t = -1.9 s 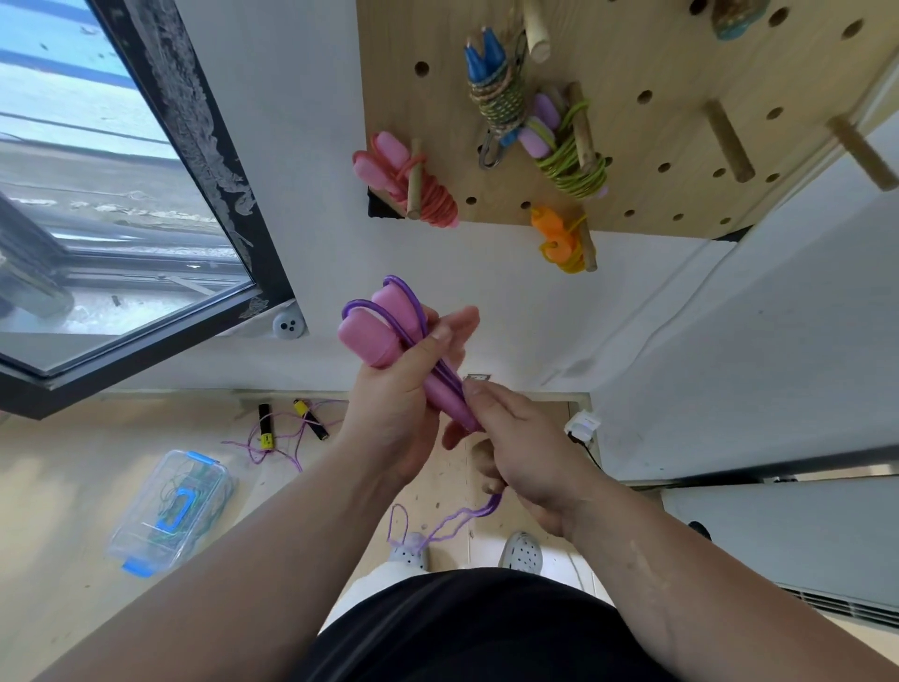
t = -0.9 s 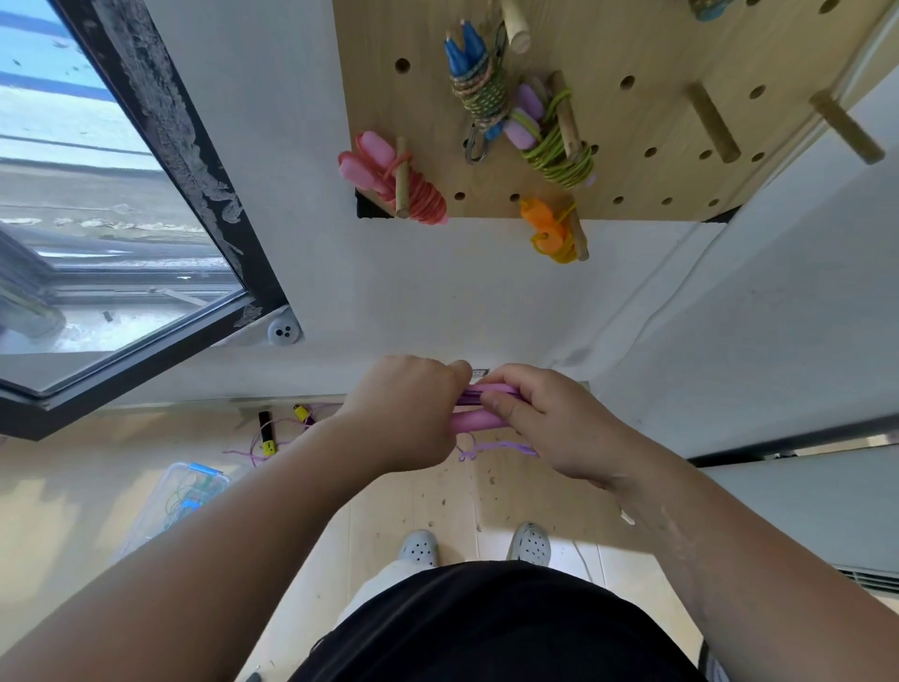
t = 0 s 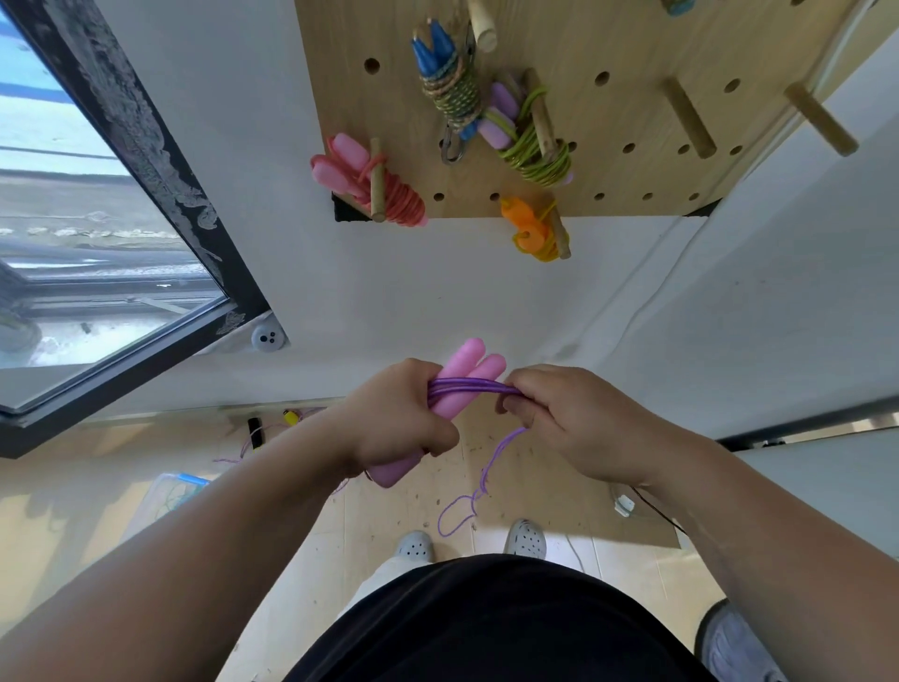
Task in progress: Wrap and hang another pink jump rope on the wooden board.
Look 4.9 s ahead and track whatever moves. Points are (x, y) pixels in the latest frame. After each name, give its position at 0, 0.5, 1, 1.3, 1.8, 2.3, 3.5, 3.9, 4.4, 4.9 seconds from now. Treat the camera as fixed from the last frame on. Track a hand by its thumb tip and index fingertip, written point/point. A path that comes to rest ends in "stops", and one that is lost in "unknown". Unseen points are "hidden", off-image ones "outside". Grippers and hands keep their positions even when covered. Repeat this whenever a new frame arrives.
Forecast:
pink-handled jump rope with purple cord: (442, 401) (457, 465) (439, 346) (484, 365) (491, 427) (487, 345) (540, 454) (487, 386) (507, 340) (568, 363)
left hand: (442, 441)/(430, 417) (428, 496)/(431, 471) (427, 382)/(418, 364) (479, 425)/(479, 397) (450, 442)/(443, 434) (484, 395)/(473, 369) (511, 496)/(518, 463) (469, 416)/(468, 401) (505, 382)/(494, 362) (563, 432)/(566, 393)
right hand: (505, 400)/(501, 416) (484, 374)/(507, 385) (496, 337)/(522, 356) (539, 369)/(534, 381) (521, 356)/(529, 368) (567, 348)/(540, 334) (526, 368)/(544, 374) (503, 339)/(517, 356) (585, 337)/(589, 317) (624, 352)/(579, 304)

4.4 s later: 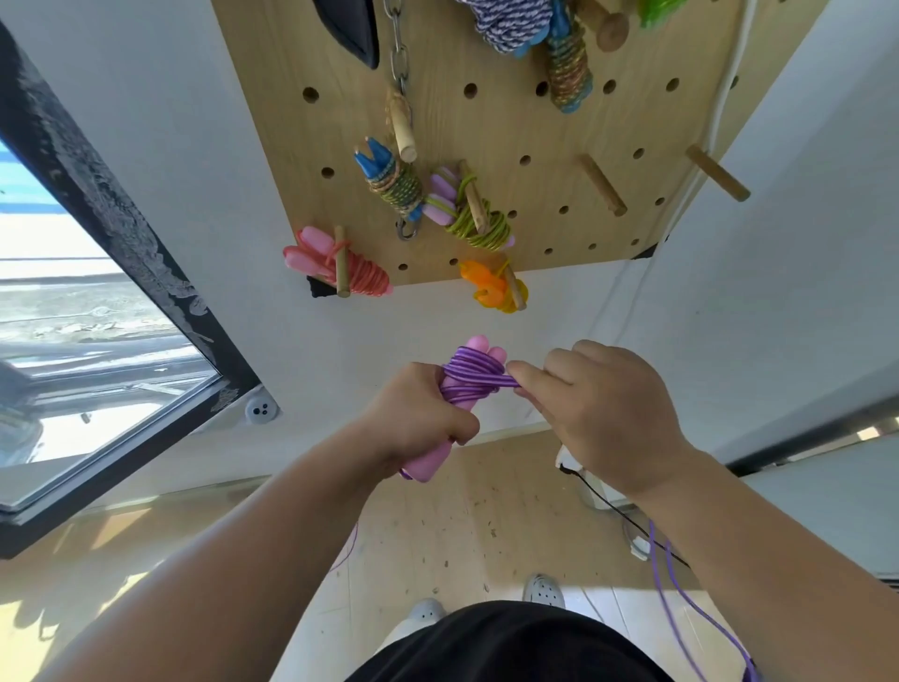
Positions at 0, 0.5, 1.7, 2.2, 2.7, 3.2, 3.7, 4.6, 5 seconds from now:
pink-handled jump rope with purple cord: (461, 391) (496, 408) (636, 369) (795, 403) (801, 388) (790, 373) (813, 385) (825, 377) (759, 368)
left hand: (466, 430)/(451, 413) (499, 471)/(499, 435) (622, 426)/(613, 378) (802, 457)/(764, 435) (786, 380)/(733, 371) (773, 420)/(747, 362) (817, 389)/(777, 408) (816, 374)/(802, 414) (759, 420)/(722, 361)
right hand: (527, 382)/(529, 363) (535, 394)/(504, 355) (668, 378)/(649, 357) (815, 406)/(827, 409) (817, 372)/(832, 398) (822, 374)/(839, 410) (852, 382)/(811, 367) (853, 360)/(868, 378) (782, 350)/(802, 400)

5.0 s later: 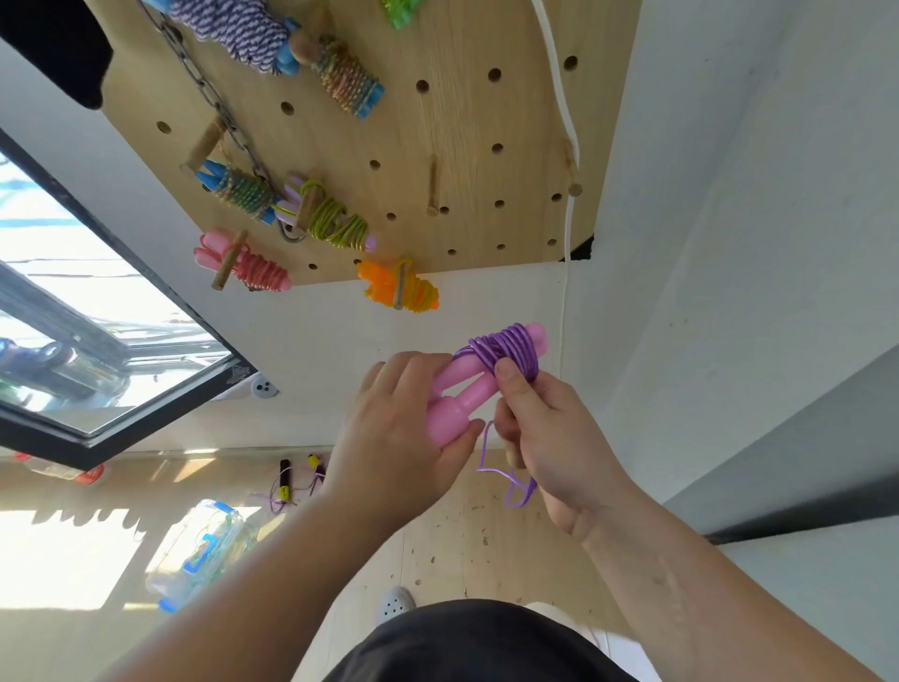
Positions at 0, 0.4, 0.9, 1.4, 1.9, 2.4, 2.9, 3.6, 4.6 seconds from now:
pink-handled jump rope with purple cord: (480, 377) (461, 348) (474, 373) (484, 346) (469, 344) (461, 368) (459, 352) (486, 352) (462, 359)
left hand: (485, 434)/(449, 366) (441, 357)/(422, 379) (438, 355)/(491, 405) (493, 394)/(445, 334) (464, 395)/(445, 382) (441, 377)/(468, 399) (442, 374)/(452, 392) (508, 423)/(448, 345) (430, 351)/(499, 386)
right hand: (501, 358)/(511, 416) (500, 356)/(495, 383) (509, 349)/(503, 376) (501, 328)/(501, 340) (501, 335)/(482, 319) (491, 353)/(485, 368) (492, 380)/(498, 386) (505, 344)/(504, 394) (475, 362)/(475, 326)

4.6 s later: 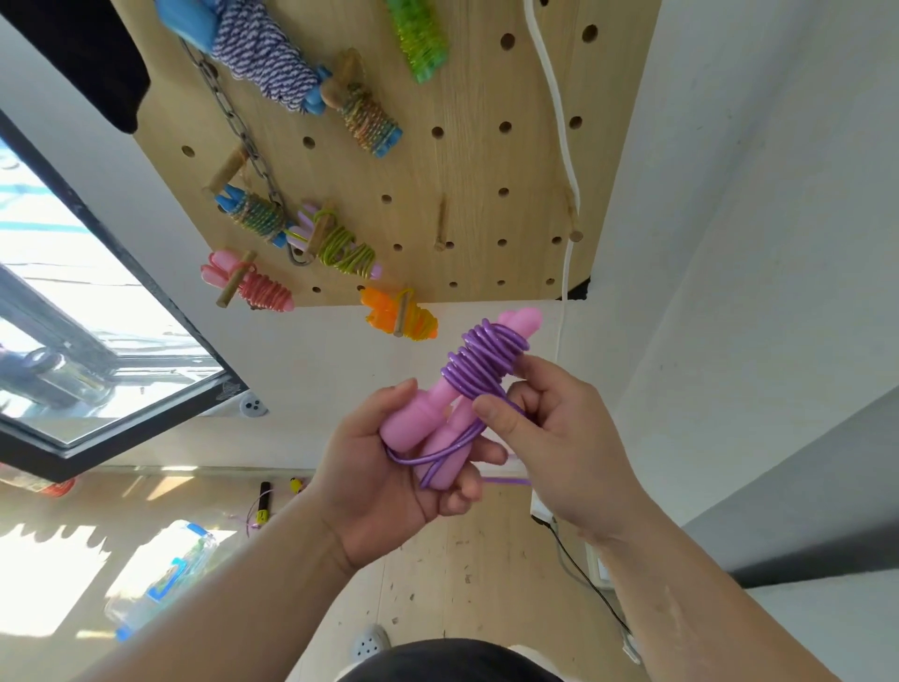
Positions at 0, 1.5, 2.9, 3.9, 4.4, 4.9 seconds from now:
pink-handled jump rope with purple cord: (464, 391) (486, 365) (477, 360) (472, 347) (477, 368) (453, 351)
left hand: (434, 381)/(498, 419) (485, 450)/(459, 367) (431, 343)/(494, 393) (450, 353)/(456, 371) (452, 378)/(484, 410) (416, 348)/(472, 389)
right hand: (477, 395)/(478, 360) (501, 368)/(488, 417) (492, 380)/(476, 351) (503, 382)/(491, 340) (502, 376)/(509, 392) (520, 384)/(523, 362)

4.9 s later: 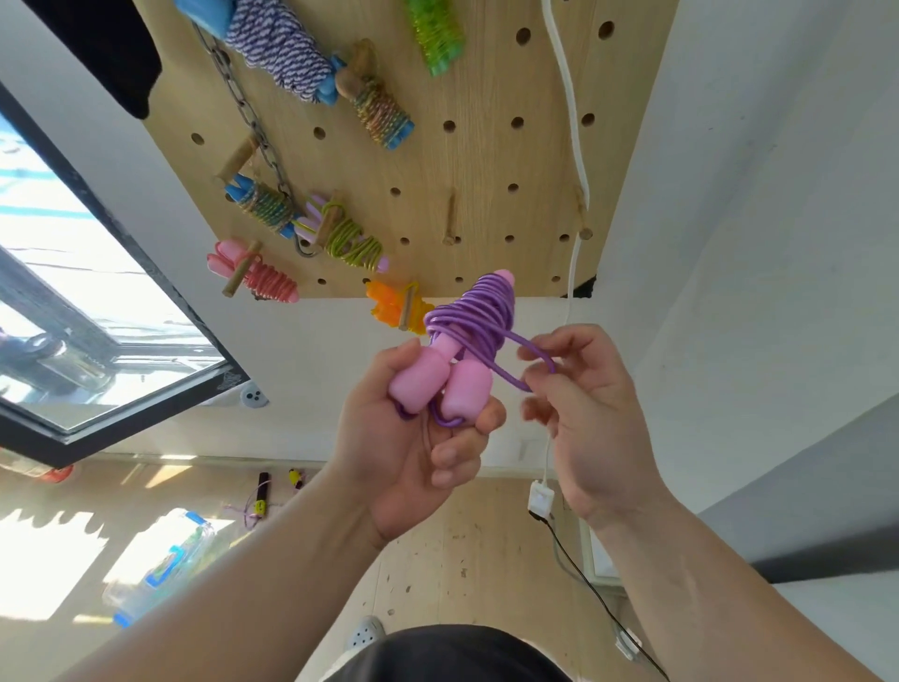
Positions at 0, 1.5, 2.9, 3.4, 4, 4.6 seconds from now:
pink-handled jump rope with purple cord: (464, 345) (439, 421) (463, 486) (495, 509) (456, 491) (489, 520)
left hand: (427, 341)/(482, 383) (425, 344)/(450, 373) (499, 464)/(494, 437) (514, 546)/(519, 472) (490, 468)/(487, 445) (495, 559)/(490, 507)
right hand: (529, 379)/(533, 357) (472, 407)/(477, 418) (521, 409)/(518, 404) (513, 409)/(519, 415) (507, 433)/(512, 424) (525, 465)/(539, 462)

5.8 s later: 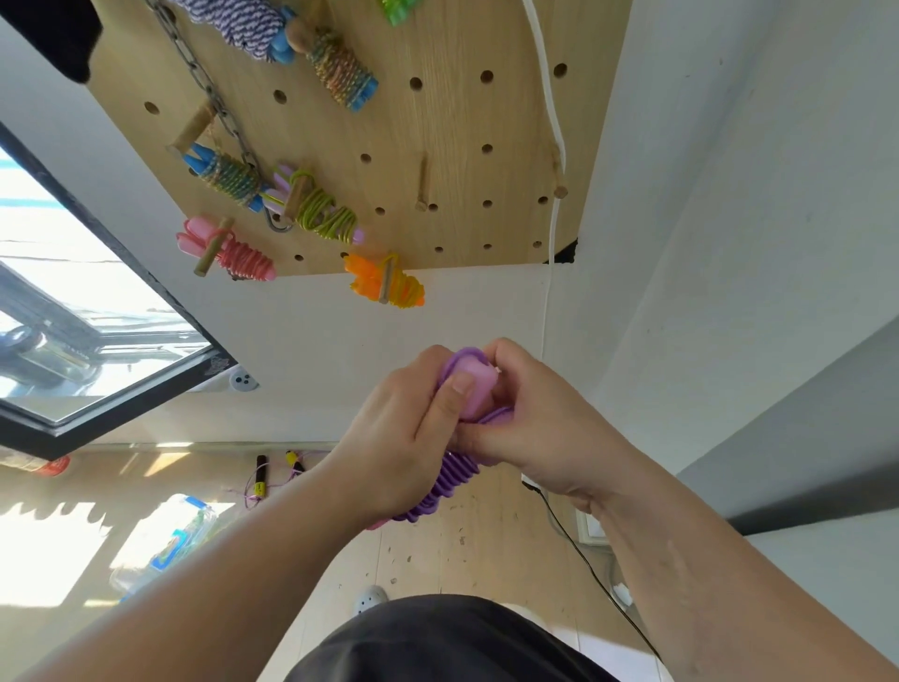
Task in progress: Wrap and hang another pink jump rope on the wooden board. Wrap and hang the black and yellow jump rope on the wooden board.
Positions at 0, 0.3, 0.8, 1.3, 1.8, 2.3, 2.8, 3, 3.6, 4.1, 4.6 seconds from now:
pink-handled jump rope with purple cord: (452, 453) (438, 430) (332, 387) (318, 339) (405, 287) (431, 240) (422, 195) (417, 192) (417, 192) hidden hidden
left hand: (470, 369)/(476, 390) (442, 335)/(453, 370) (289, 325)/(376, 325) (320, 287)/(317, 252) (401, 244)/(399, 227) (413, 203)/(408, 188) (414, 205)/(406, 164) (402, 222)/(385, 175) (134, 414)/(125, 398) (95, 476)/(92, 466) (184, 473)/(183, 467)
right hand: (436, 432)/(467, 390) (427, 394)/(453, 393) (369, 358)/(349, 349) (327, 310)/(315, 319) (403, 234)/(389, 218) (434, 192)/(433, 183) (431, 152)/(435, 155) (446, 174)/(440, 174) (240, 370)/(236, 367) (166, 432)/(176, 429) (239, 454)/(248, 451)

